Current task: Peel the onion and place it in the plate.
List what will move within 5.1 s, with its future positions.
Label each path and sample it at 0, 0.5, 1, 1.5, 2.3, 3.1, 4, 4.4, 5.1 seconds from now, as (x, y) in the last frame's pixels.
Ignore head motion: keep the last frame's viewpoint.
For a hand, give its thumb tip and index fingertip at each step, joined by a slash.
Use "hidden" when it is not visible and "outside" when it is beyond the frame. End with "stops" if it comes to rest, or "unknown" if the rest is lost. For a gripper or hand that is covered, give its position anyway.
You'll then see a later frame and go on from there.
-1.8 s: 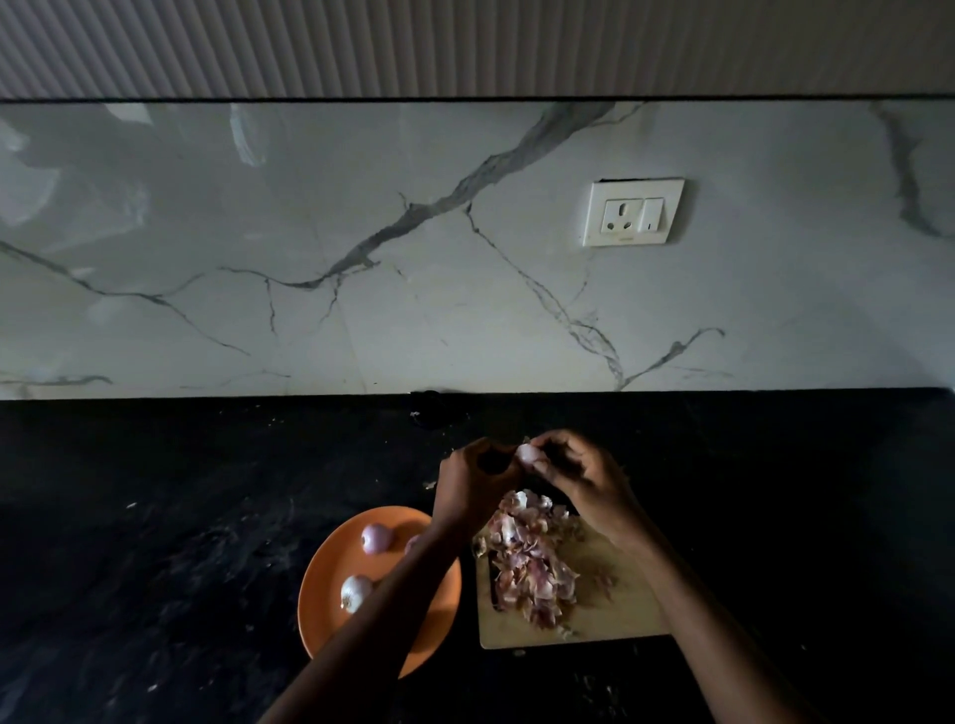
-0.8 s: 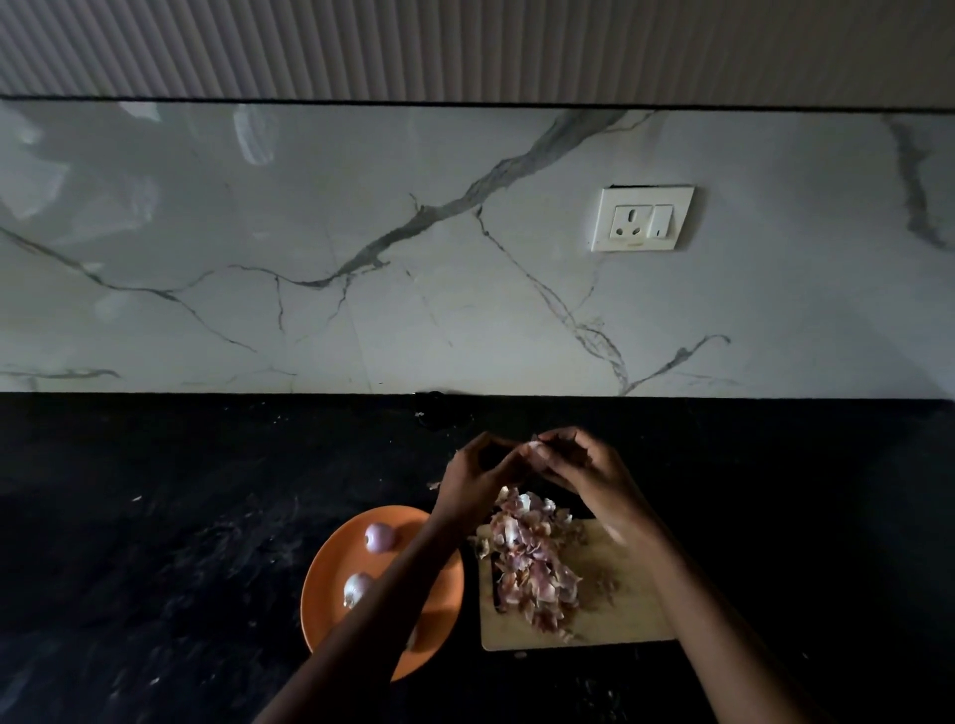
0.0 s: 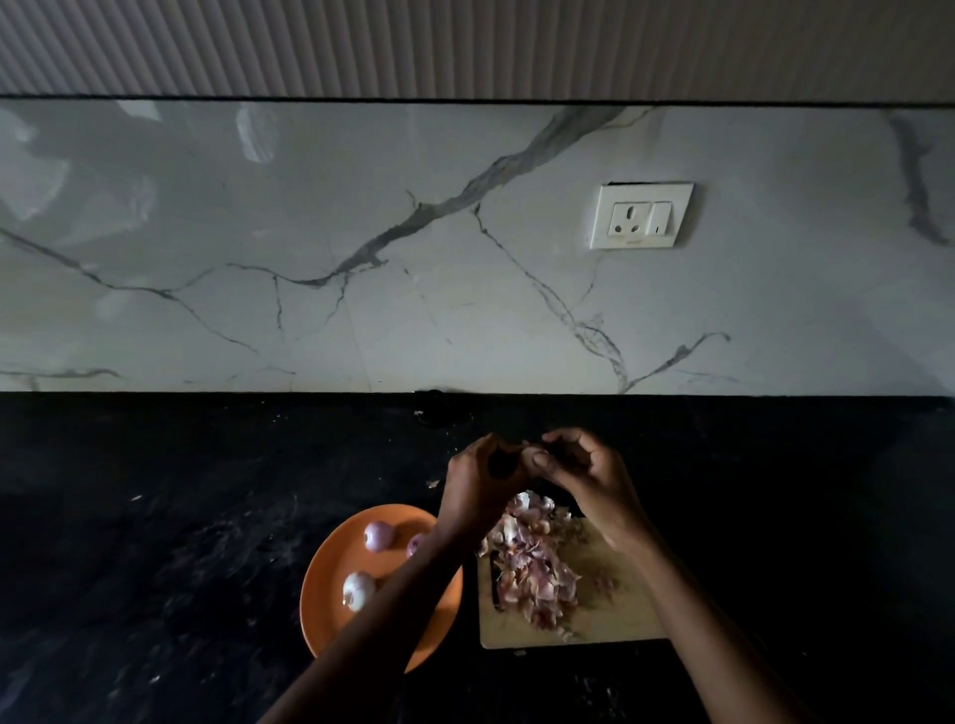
small pale pink onion: (534, 455) (539, 449) (544, 452) (529, 459) (547, 453) (536, 464) (548, 440) (544, 444) (535, 449)
left hand: (538, 462)/(518, 461) (513, 457)/(510, 455) (532, 468)/(533, 450) (532, 463)/(522, 451) (510, 469)/(513, 462) (521, 465)/(521, 450) (500, 465)/(507, 467) (531, 451)/(531, 429) (528, 455)/(520, 445)
right hand: (537, 458)/(543, 440) (554, 446)/(552, 431) (558, 444)/(548, 434) (533, 456)/(534, 447) (556, 449)/(545, 438) (531, 482)/(534, 449) (560, 445)/(549, 425) (554, 444)/(541, 433) (539, 451)/(533, 438)

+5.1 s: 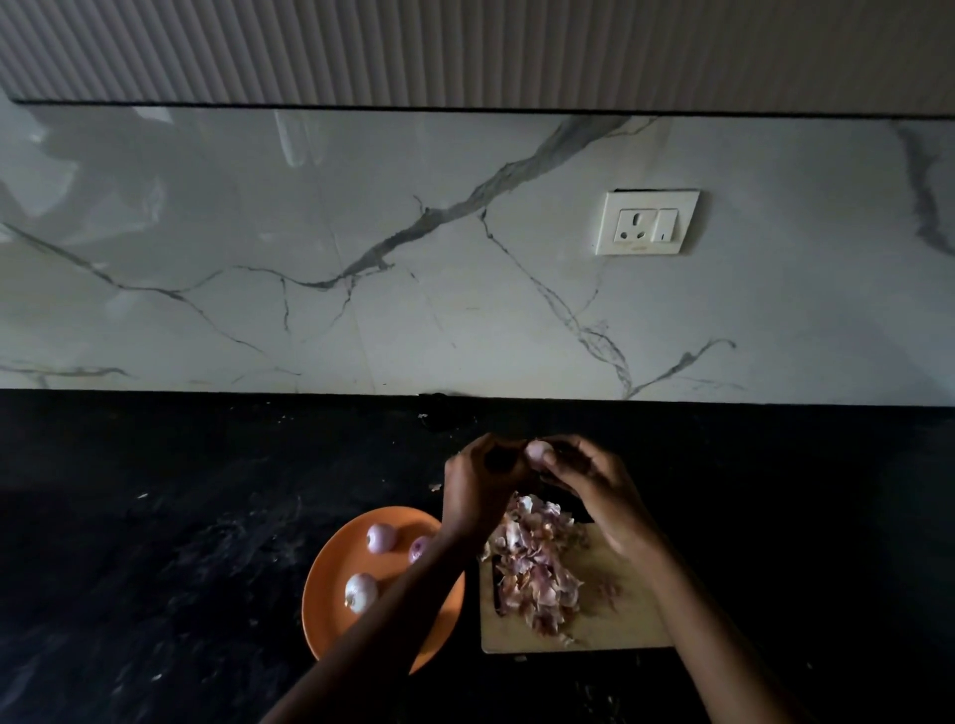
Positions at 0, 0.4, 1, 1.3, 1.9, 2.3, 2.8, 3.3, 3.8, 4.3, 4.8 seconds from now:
left hand: (532, 459)/(524, 449) (502, 452)/(505, 448) (531, 458)/(532, 446) (534, 468)/(530, 451) (508, 484)/(516, 483) (533, 457)/(534, 445) (537, 454)/(537, 436) (528, 452)/(523, 452) (495, 466)/(506, 472) (529, 455)/(532, 449) (527, 459)/(524, 453)
right hand: (543, 455)/(537, 442) (557, 456)/(544, 444) (543, 462)/(537, 445) (540, 462)/(534, 447) (562, 446)/(549, 430) (556, 449)/(552, 438) (562, 446)/(540, 448) (548, 449)/(535, 448) (538, 472)/(533, 451) (532, 479)/(543, 450) (534, 483)/(540, 451)

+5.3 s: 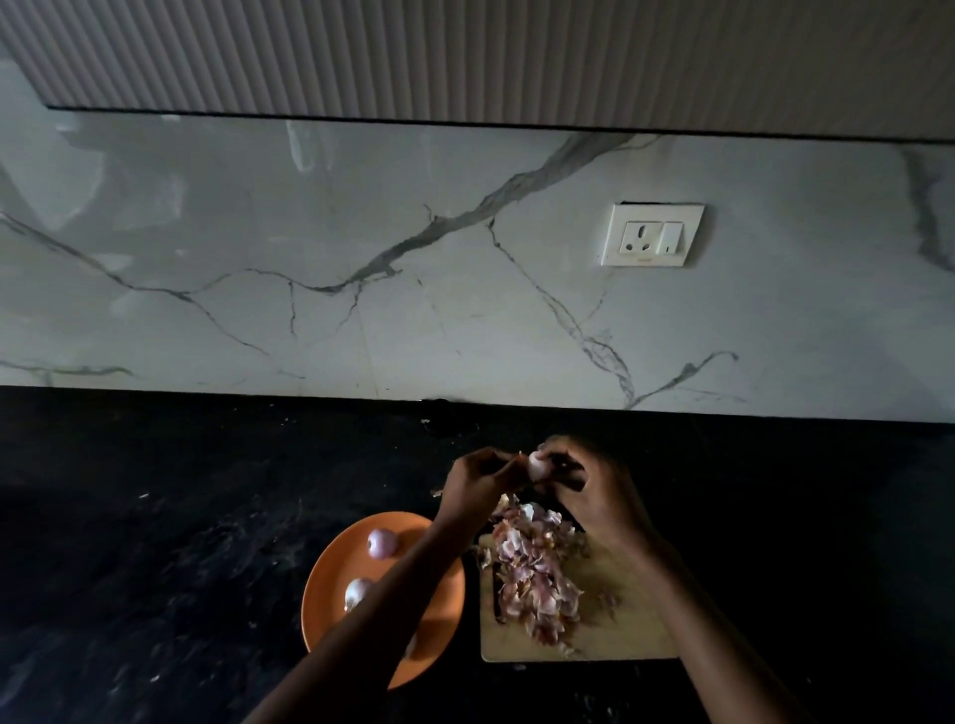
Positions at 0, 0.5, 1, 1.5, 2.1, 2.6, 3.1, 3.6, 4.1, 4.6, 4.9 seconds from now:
small pale pink onion: (539, 466) (530, 469) (553, 451) (567, 455) (567, 455) (551, 450) (543, 466) (561, 451) (555, 457) (542, 459) (562, 456)
left hand: (526, 463)/(525, 470) (521, 470)/(512, 475) (513, 464)/(515, 472) (518, 484)/(527, 480) (514, 483)/(527, 476) (539, 453)/(540, 444) (530, 470)/(524, 474) (505, 468)/(503, 475) (544, 456)/(541, 454) (532, 473)/(523, 478) (512, 479)/(518, 481)
right hand: (542, 485)/(539, 454) (534, 487)/(527, 457) (549, 469)/(561, 440) (578, 445)/(565, 438) (576, 455)/(566, 440) (552, 463)/(553, 437) (541, 479)/(543, 453) (564, 464)/(566, 437) (551, 484)/(557, 451) (540, 479)/(546, 450) (561, 472)/(570, 446)

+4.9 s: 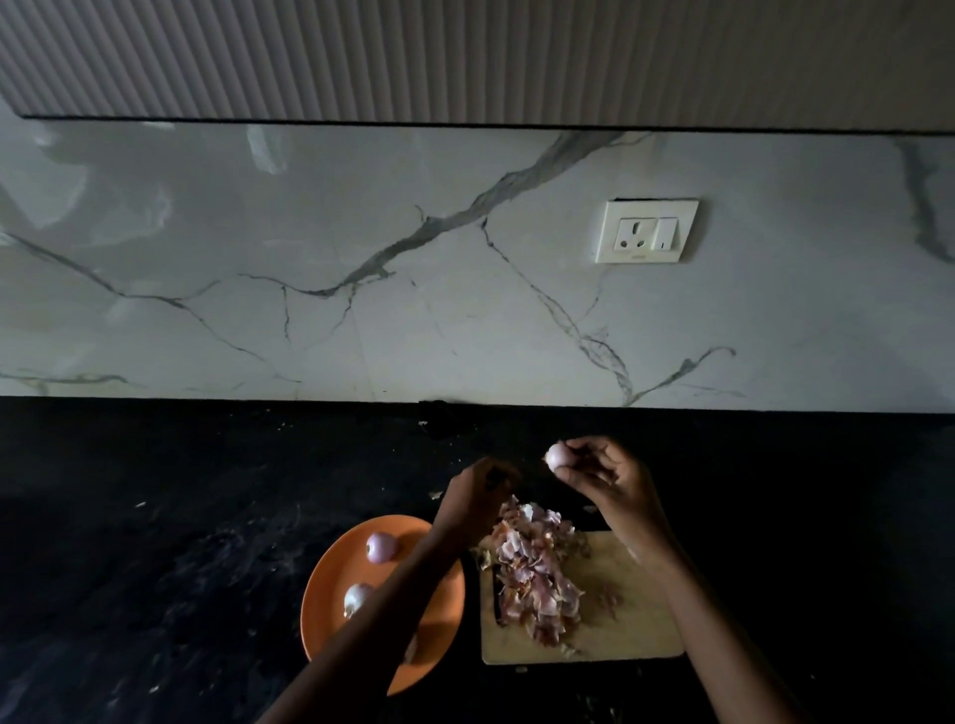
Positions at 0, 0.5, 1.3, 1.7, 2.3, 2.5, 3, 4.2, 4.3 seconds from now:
small pale pink onion: (560, 457) (537, 462) (528, 455) (525, 449) (522, 449) (520, 452) (541, 451) (524, 462) (529, 468)
left hand: (510, 480)/(516, 482) (529, 454)/(543, 459) (530, 466)/(528, 449) (532, 460)/(527, 437) (532, 468)/(516, 438) (533, 476)/(504, 433) (530, 476)/(524, 439) (521, 484)/(506, 451) (523, 491)/(509, 460)
right hand: (559, 473)/(567, 447) (555, 463)/(547, 450) (547, 454)/(542, 453) (550, 458)/(543, 448) (557, 445)/(550, 461) (560, 438)/(547, 439) (540, 464)/(544, 442) (549, 459)/(550, 441) (541, 462)/(536, 450)

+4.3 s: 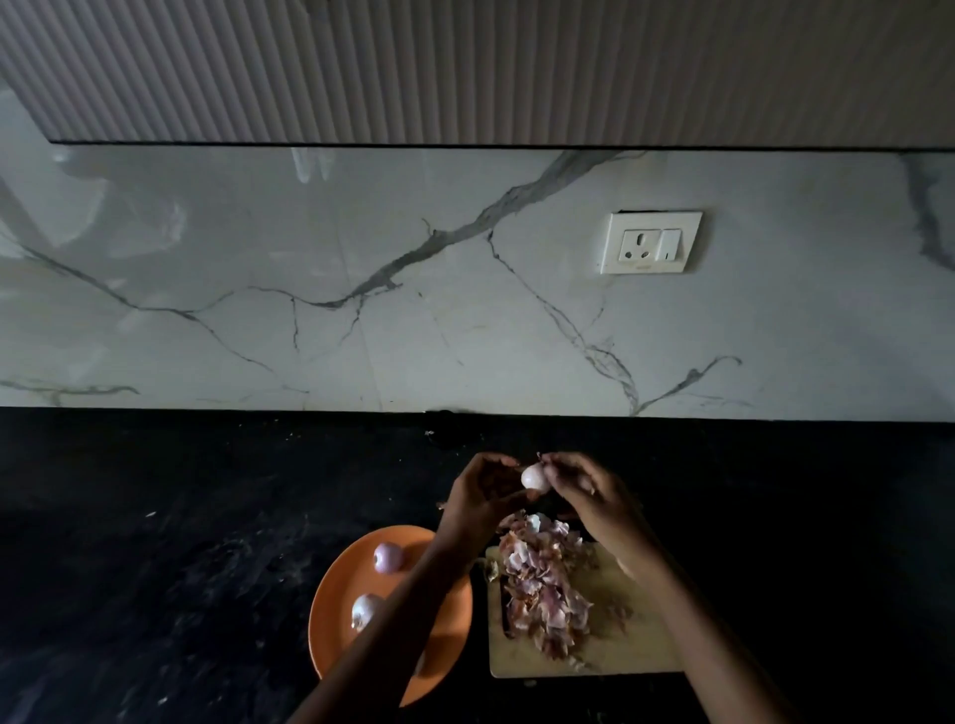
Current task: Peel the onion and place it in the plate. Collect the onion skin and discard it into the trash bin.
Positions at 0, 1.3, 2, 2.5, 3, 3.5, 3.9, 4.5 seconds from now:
small pale pink onion: (536, 478) (543, 499) (579, 499) (565, 496) (565, 501) (552, 505) (463, 537) (399, 593)
left hand: (530, 501)/(516, 470) (553, 514)/(541, 495) (532, 538)/(539, 539) (540, 492)/(550, 487) (558, 504)/(562, 500) (544, 515)/(545, 499) (409, 548)/(416, 529) (361, 586)/(364, 570)
right hand: (548, 472)/(542, 460) (597, 475)/(597, 481) (589, 491)/(576, 488) (556, 507)/(561, 483) (575, 479)/(572, 485) (551, 512)/(551, 495) (456, 545)/(462, 530) (405, 596)/(382, 563)

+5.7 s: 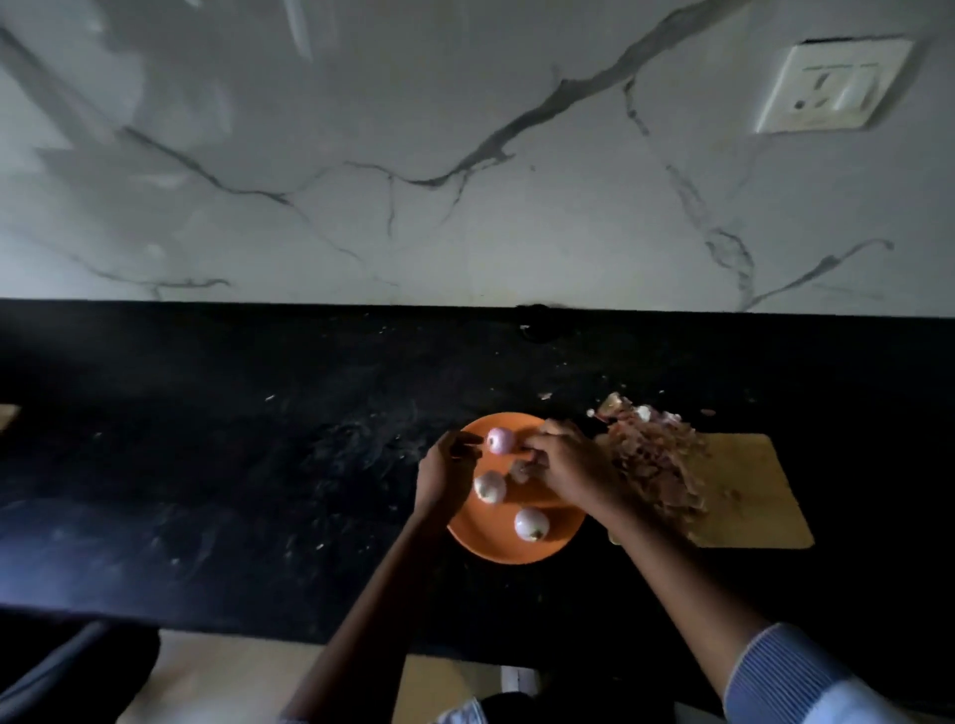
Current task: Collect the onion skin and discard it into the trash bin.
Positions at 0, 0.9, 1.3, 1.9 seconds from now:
left hand: (466, 461)/(481, 445) (478, 456)/(493, 436) (544, 448)/(554, 442) (659, 463)/(668, 467)
right hand: (519, 465)/(516, 451) (576, 422)/(574, 422) (662, 450)/(657, 436) (716, 471)/(715, 466)

